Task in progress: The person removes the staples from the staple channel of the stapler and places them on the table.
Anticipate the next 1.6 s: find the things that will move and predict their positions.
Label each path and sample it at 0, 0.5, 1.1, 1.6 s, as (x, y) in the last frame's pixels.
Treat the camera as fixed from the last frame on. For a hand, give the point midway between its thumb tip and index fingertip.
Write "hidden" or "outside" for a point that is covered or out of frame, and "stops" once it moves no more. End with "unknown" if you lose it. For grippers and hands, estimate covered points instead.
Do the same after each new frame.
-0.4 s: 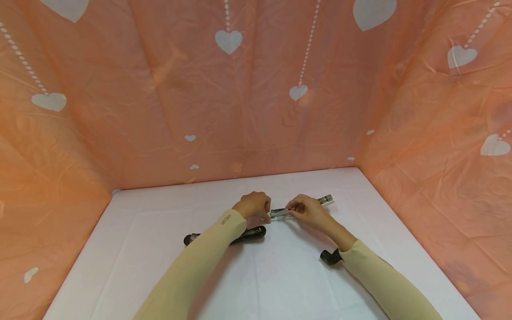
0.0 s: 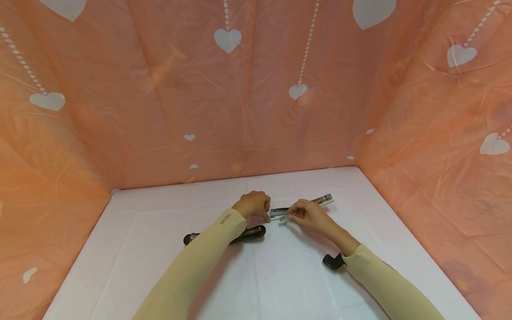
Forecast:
right hand: (286, 218) (285, 226) (288, 229) (289, 230)

